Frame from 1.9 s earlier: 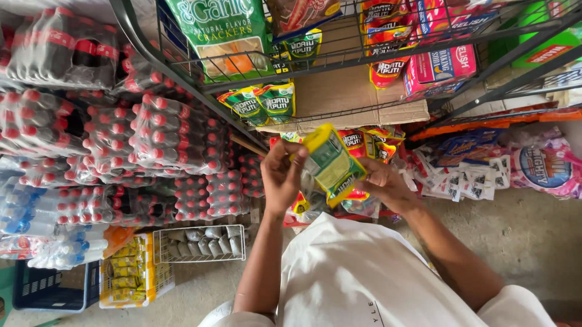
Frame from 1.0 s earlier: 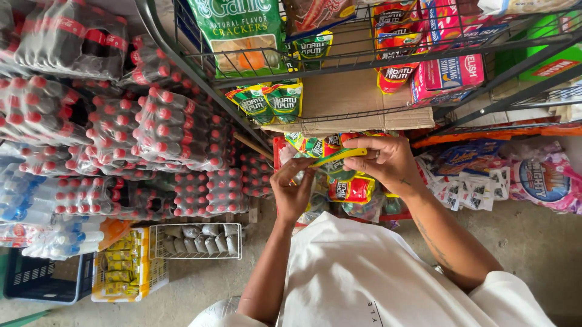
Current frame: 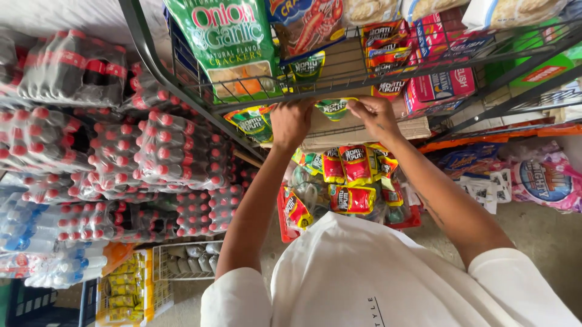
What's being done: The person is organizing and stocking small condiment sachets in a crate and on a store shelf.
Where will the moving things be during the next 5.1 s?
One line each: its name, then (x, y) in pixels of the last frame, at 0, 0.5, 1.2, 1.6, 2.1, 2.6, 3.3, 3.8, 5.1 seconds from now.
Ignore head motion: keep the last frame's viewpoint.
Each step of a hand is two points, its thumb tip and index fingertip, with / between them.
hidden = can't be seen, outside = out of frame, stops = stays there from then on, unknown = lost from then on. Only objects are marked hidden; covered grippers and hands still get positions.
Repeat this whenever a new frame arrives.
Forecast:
green Datu Puti sachet: (334, 108) (318, 77) (317, 77) (298, 79) stops
green Datu Puti sachet: (313, 163) (313, 163) (313, 163) (313, 163) (313, 163) (309, 171) (321, 207) (347, 209) (339, 203)
left hand: (312, 104)/(316, 99) (299, 69)/(293, 57) (304, 74)/(301, 61) (320, 115)/(319, 95) (293, 226)/(295, 219) (275, 256)/(277, 247) (312, 200)/(308, 196) (335, 204)/(333, 199) (326, 201)/(326, 199)
right hand: (351, 103)/(347, 106) (337, 81)/(336, 76) (332, 74)/(334, 76) (342, 101)/(343, 93) (317, 193)/(313, 181) (312, 181)/(311, 156) (325, 202)/(332, 196) (349, 199)/(347, 194) (349, 200)/(346, 197)

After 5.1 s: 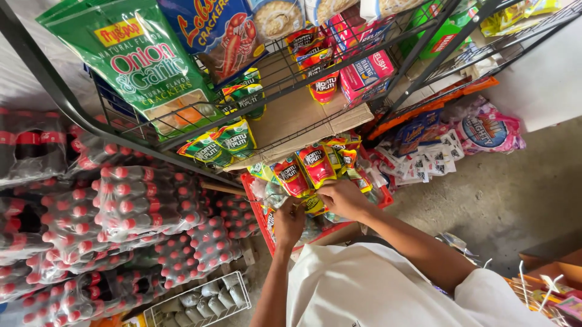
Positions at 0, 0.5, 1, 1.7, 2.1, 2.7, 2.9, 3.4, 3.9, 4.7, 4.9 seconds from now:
green Datu Puti sachet: (315, 203) (303, 207) (290, 197) (295, 196) (275, 199) (286, 215) (277, 225) (293, 187) (296, 168) (307, 193) (295, 174)
left hand: (303, 205)/(302, 203) (296, 199)/(297, 200) (289, 217)/(291, 210) (288, 223)/(295, 211) (271, 193)/(282, 180) (278, 241)/(285, 235) (263, 243)/(269, 236) (284, 210)/(295, 199) (272, 167)/(272, 171) (303, 185)/(301, 178) (286, 170)/(287, 165)
right hand: (323, 198)/(320, 196) (305, 213)/(307, 206) (301, 209)/(306, 205) (308, 218)/(308, 211) (299, 200)/(293, 189) (297, 231)/(297, 221) (310, 230)/(310, 218) (305, 194)/(319, 181) (336, 182)/(344, 181) (298, 180)/(316, 173) (306, 171)/(304, 162)

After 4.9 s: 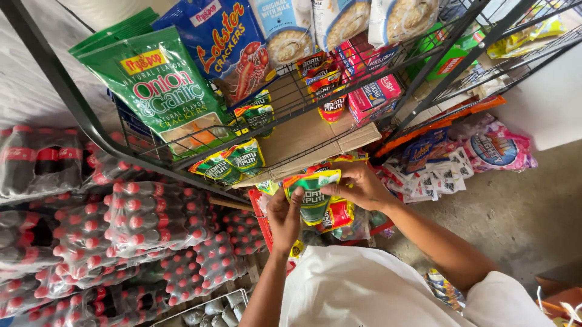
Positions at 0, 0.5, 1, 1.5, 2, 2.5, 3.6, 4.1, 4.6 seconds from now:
green Datu Puti sachet: (312, 195) (304, 187) (280, 139) (268, 134) (261, 124) stops
green Datu Puti sachet: hidden hidden hidden hidden hidden (337, 175) (332, 174) (330, 177) (320, 209)
left hand: (301, 190)/(302, 185) (292, 176)/(293, 178) (267, 136)/(267, 129) (252, 127)/(248, 128) (272, 142)/(267, 132) (313, 228)/(313, 222) (310, 238)/(312, 232) (313, 218)/(312, 211) (314, 211)/(332, 213)
right hand: (322, 192)/(320, 183) (320, 174)/(315, 179) (299, 127)/(293, 129) (282, 127)/(282, 129) (306, 140)/(307, 135) (342, 192)/(346, 195) (332, 183)/(342, 183) (333, 186)/(338, 188) (317, 211)/(319, 203)

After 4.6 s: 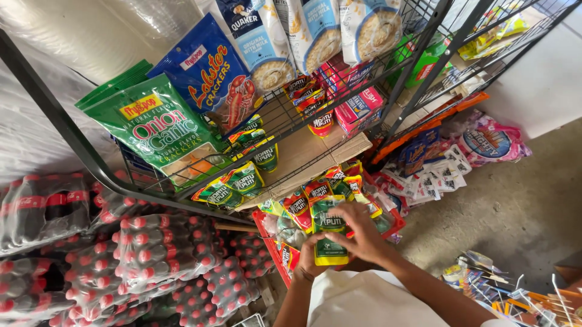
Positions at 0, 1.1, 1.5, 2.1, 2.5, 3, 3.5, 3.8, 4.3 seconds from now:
green Datu Puti sachet: (329, 231) (321, 228) (282, 225) (333, 212) (343, 219) (327, 231) (339, 258) (337, 242) (346, 253)
left hand: (323, 232)/(341, 232) (300, 210)/(309, 219) (241, 213)/(257, 214) (312, 224)/(297, 202) (331, 227)/(334, 216) (320, 248)/(318, 240) (322, 265)/(320, 260) (336, 265)/(333, 252) (348, 262)/(336, 236)
right hand: (327, 234)/(328, 226) (316, 218)/(335, 221) (340, 219)/(351, 221) (337, 212)/(336, 200) (333, 226)/(348, 212) (334, 247)/(340, 235) (354, 263)/(370, 251) (346, 258)/(365, 248) (347, 260)/(352, 253)

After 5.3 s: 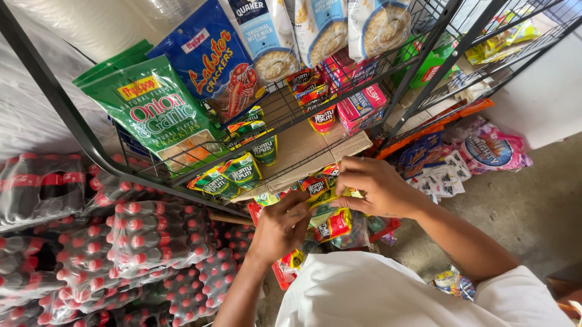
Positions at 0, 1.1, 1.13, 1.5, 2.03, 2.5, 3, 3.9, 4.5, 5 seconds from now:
green Datu Puti sachet: (324, 210) (318, 198) (319, 199) (320, 213) (310, 197) (313, 180) (279, 151) (268, 158) stops
left hand: (309, 214)/(308, 212) (307, 193)/(302, 188) (307, 193)/(303, 188) (310, 200)/(314, 194) (303, 197)/(299, 197) (301, 181)/(300, 184) (263, 154)/(263, 151) (289, 197)/(289, 189) (320, 256)/(320, 247) (327, 261)/(326, 252)
right hand: (333, 208)/(345, 196) (316, 188)/(312, 187) (316, 188)/(313, 187) (324, 202)/(319, 197) (326, 194)/(317, 185) (331, 171)/(325, 172) (297, 141)/(292, 139) (335, 171)/(333, 171) (340, 197)/(341, 186) (337, 194)/(337, 194)

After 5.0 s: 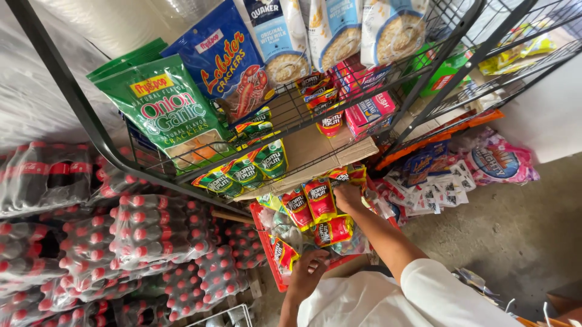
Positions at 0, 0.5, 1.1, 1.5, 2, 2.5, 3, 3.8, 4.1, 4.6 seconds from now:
green Datu Puti sachet: (339, 180) (343, 192) (345, 198) (350, 210) (351, 217) (353, 217) (348, 224) (364, 190) (328, 177) (343, 184)
left hand: (328, 262)/(327, 253) (336, 240)/(333, 230) (321, 222)/(318, 210) (325, 232)/(332, 223) (321, 239)/(327, 233) (312, 232)/(322, 218) (317, 215)/(310, 205) (304, 216)/(297, 227) (263, 210)/(273, 221) (317, 211)/(307, 199)
right hand: (339, 195)/(338, 195) (346, 195)/(350, 198) (333, 210)/(323, 199) (336, 216)/(330, 207) (344, 213)/(342, 209) (331, 231)/(337, 219) (335, 216)/(331, 211) (345, 215)/(334, 192) (345, 194)/(346, 193) (324, 214)/(326, 208)

